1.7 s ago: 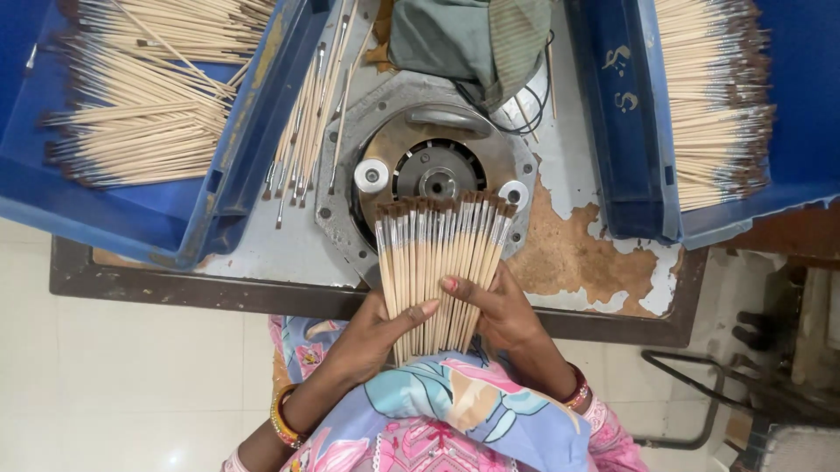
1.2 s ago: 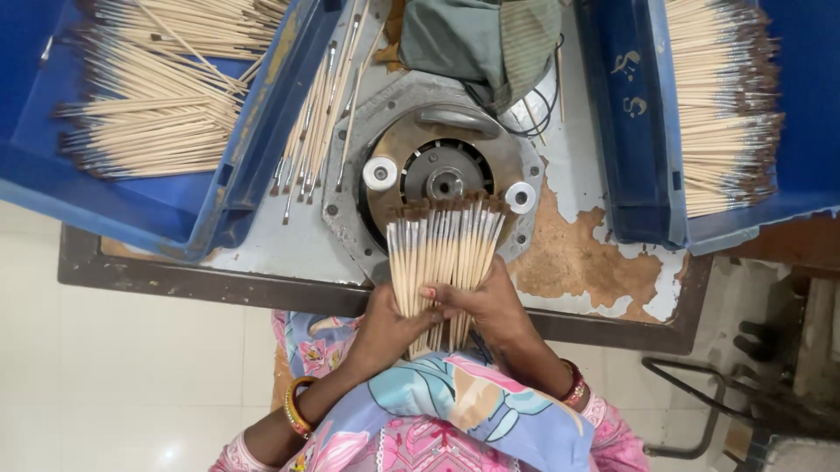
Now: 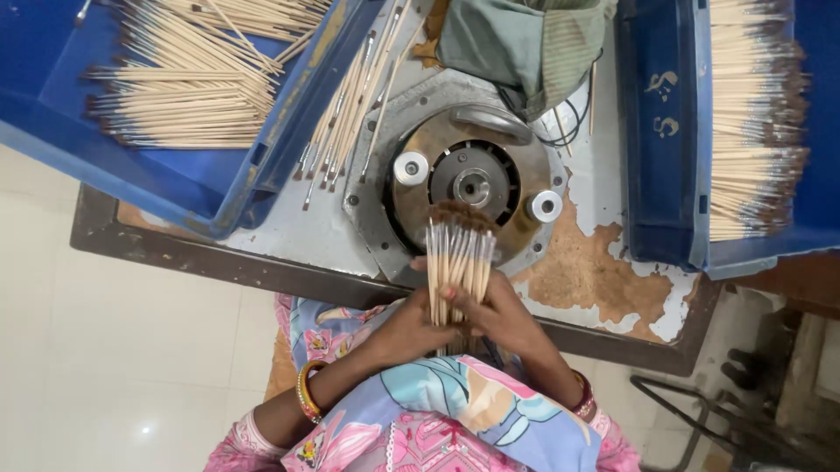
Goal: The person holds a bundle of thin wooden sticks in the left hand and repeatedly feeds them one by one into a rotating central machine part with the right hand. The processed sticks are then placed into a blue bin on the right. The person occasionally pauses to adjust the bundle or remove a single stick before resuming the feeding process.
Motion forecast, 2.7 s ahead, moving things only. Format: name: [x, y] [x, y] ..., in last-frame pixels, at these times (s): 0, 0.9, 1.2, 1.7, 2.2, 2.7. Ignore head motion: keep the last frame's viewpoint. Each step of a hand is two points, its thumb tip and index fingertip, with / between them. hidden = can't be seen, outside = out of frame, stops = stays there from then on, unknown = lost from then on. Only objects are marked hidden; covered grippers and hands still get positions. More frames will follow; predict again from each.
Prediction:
bundle of wooden-handled paintbrushes: [458, 269] [441, 259] [433, 259] [433, 255] [438, 258] [441, 264]
left hand: [470, 330]/[473, 302] [461, 307]/[469, 291] stops
right hand: [441, 295]/[428, 271] [470, 272]/[464, 259] [471, 271]/[467, 250] [527, 237]/[517, 222] [521, 252]/[522, 240] [506, 239]/[503, 226]

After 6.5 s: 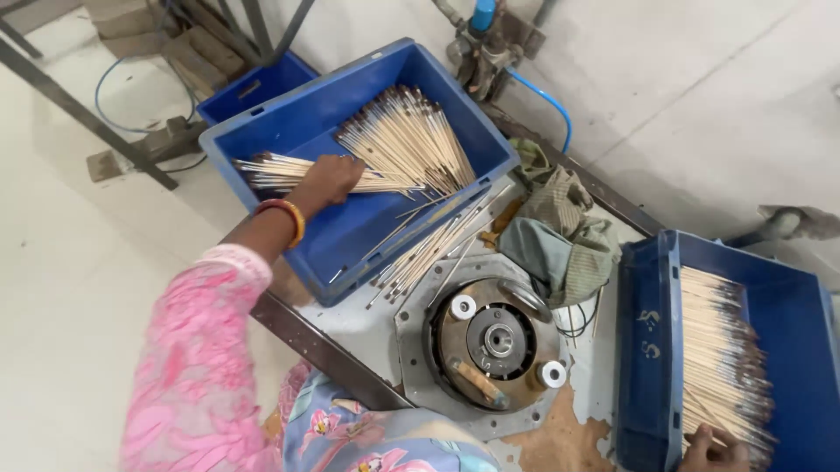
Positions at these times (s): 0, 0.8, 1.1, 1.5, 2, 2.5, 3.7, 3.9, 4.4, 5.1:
bundle of wooden-handled paintbrushes: [322, 176] [496, 359] [470, 358] [454, 331] [470, 395] [464, 372] [406, 373] [441, 369] [403, 369] [409, 361]
small bunch of thin paintbrushes: hidden hidden hidden hidden hidden hidden [571, 347] [497, 382] [523, 344] [530, 350]
left hand: [346, 186]/[354, 169] [504, 369]/[515, 350] [483, 367]/[490, 340] [466, 320]/[466, 302] [490, 385]/[496, 359] [486, 377]/[484, 352] [419, 365]/[417, 339] [460, 392]/[467, 348] [415, 351]/[413, 336] [422, 346]/[419, 342]
right hand: [702, 425]/[705, 435] [553, 255]/[542, 244] [675, 251]/[673, 255] [483, 384]/[484, 372] [466, 348]/[455, 338] [524, 315]/[516, 307] [542, 351]/[530, 350] [493, 392]/[498, 389] [519, 348]/[523, 343] [530, 360]/[534, 342]

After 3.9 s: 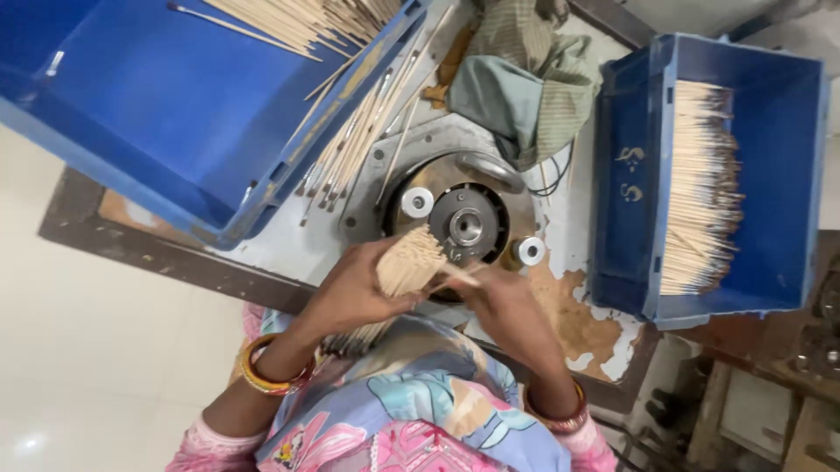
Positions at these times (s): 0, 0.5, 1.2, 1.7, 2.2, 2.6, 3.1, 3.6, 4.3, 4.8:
bundle of wooden-handled paintbrushes: [388, 286] [346, 290] [350, 281] [388, 272] [370, 282] [378, 260] [378, 276] [363, 276] [399, 286] [399, 279]
small bunch of thin paintbrushes: [459, 274] [485, 221] [493, 224] [495, 263] [492, 229] [548, 238] [506, 258] [479, 222] [447, 248] [525, 239]
left hand: [419, 295]/[419, 245] [359, 260]/[355, 240] [365, 253]/[364, 244] [426, 283]/[426, 228] [390, 268]/[379, 233] [409, 258]/[398, 236] [407, 272]/[400, 251] [378, 247]/[381, 237] [432, 278]/[433, 245] [427, 273]/[427, 255]
right hand: [457, 286]/[462, 280] [480, 227]/[484, 219] [494, 236]/[497, 214] [488, 270]/[495, 252] [489, 239]/[472, 218] [540, 248]/[529, 222] [483, 249]/[476, 261] [488, 244]/[494, 211] [447, 266]/[454, 246] [507, 247]/[484, 252]

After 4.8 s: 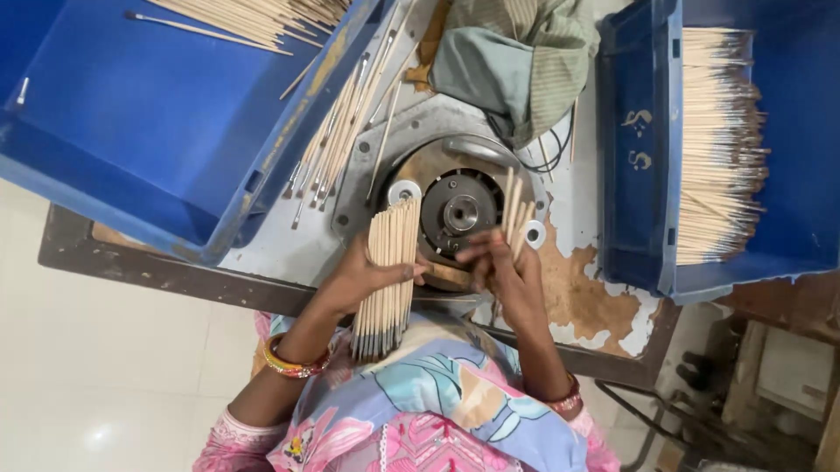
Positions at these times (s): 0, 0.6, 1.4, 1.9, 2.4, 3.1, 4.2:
bundle of wooden-handled paintbrushes: [387, 278] [284, 286] [326, 329] [359, 310] [338, 287] [353, 273] [348, 290]
small bunch of thin paintbrushes: [514, 226] [465, 308] [480, 315] [588, 219] [480, 207] [517, 221] [455, 207]
left hand: [415, 270]/[414, 251] [300, 264]/[295, 238] [359, 317]/[364, 268] [393, 322]/[404, 266] [351, 265]/[350, 244] [381, 244]/[372, 232] [358, 265]/[356, 245]
right hand: [496, 235]/[474, 241] [463, 320]/[465, 304] [487, 343]/[483, 327] [546, 228]/[538, 226] [480, 217]/[484, 205] [513, 231]/[503, 219] [472, 221]/[472, 206]

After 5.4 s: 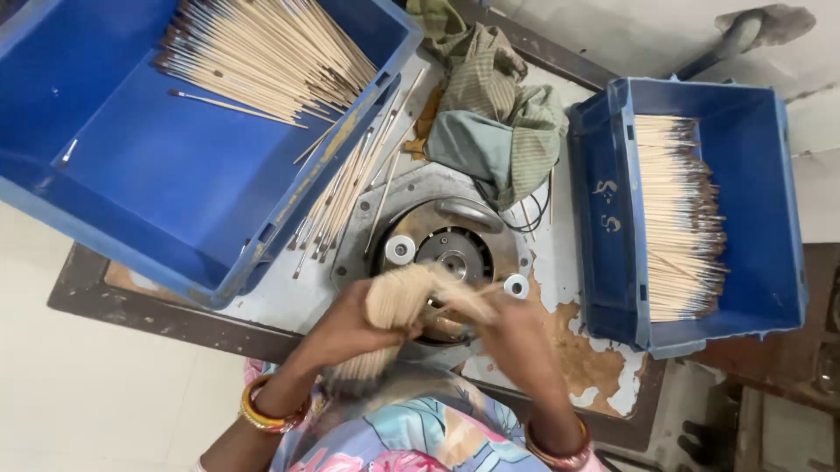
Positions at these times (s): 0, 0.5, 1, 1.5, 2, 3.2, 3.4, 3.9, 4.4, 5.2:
bundle of wooden-handled paintbrushes: [381, 321] [357, 334] [365, 336] [379, 325] [354, 336] [367, 319] [359, 337] [376, 315] [351, 338] [350, 340]
small bunch of thin paintbrushes: [462, 296] [465, 268] [455, 264] [418, 307] [455, 265] [482, 292] [454, 266] [415, 307] [451, 268] [449, 269]
left hand: [410, 337]/[419, 294] [375, 319]/[371, 299] [389, 311]/[385, 291] [408, 323]/[410, 285] [369, 313]/[368, 295] [406, 316]/[412, 281] [382, 303]/[380, 290] [403, 320]/[405, 289] [368, 319]/[366, 297] [373, 323]/[369, 305]
right hand: [470, 315]/[466, 291] [473, 287]/[463, 261] [479, 287]/[478, 262] [432, 324]/[426, 301] [471, 279]/[471, 262] [475, 302]/[461, 282] [480, 285]/[476, 270] [429, 321]/[427, 298] [465, 280]/[467, 254] [466, 283]/[463, 261]

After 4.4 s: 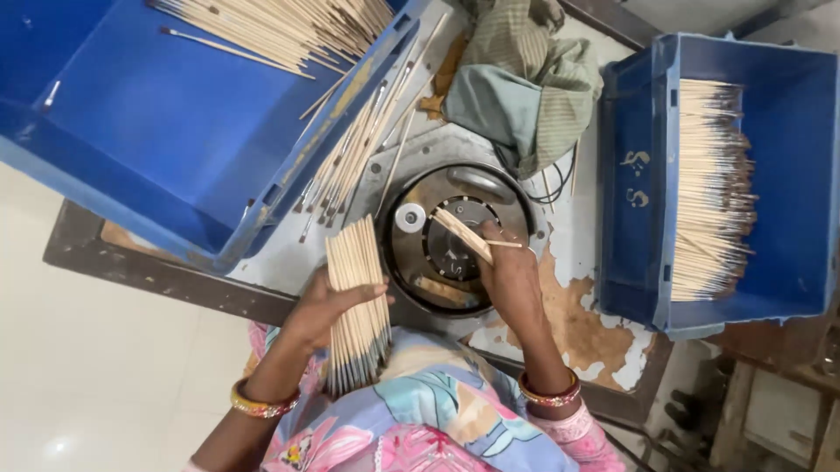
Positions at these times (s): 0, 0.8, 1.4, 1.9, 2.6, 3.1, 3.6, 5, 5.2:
bundle of wooden-handled paintbrushes: [357, 305] [357, 308] [366, 293] [394, 287] [373, 296] [365, 287] [363, 299] [355, 310] [369, 296]
small bunch of thin paintbrushes: [466, 237] [462, 238] [470, 233] [433, 280] [465, 257] [516, 241] [492, 255] [465, 243] [473, 260]
left hand: [376, 287]/[374, 263] [381, 291]/[377, 271] [396, 269]/[387, 240] [415, 295]/[427, 251] [403, 297]/[398, 270] [395, 272]/[389, 255] [392, 292]/[384, 265] [370, 282]/[361, 257] [391, 292]/[386, 267]
right hand: [480, 251]/[484, 223] [480, 253]/[478, 230] [493, 252]/[491, 231] [440, 294]/[449, 280] [462, 280]/[464, 245] [522, 263]/[529, 244] [472, 270]/[469, 246] [477, 256]/[479, 237] [471, 270]/[471, 250]

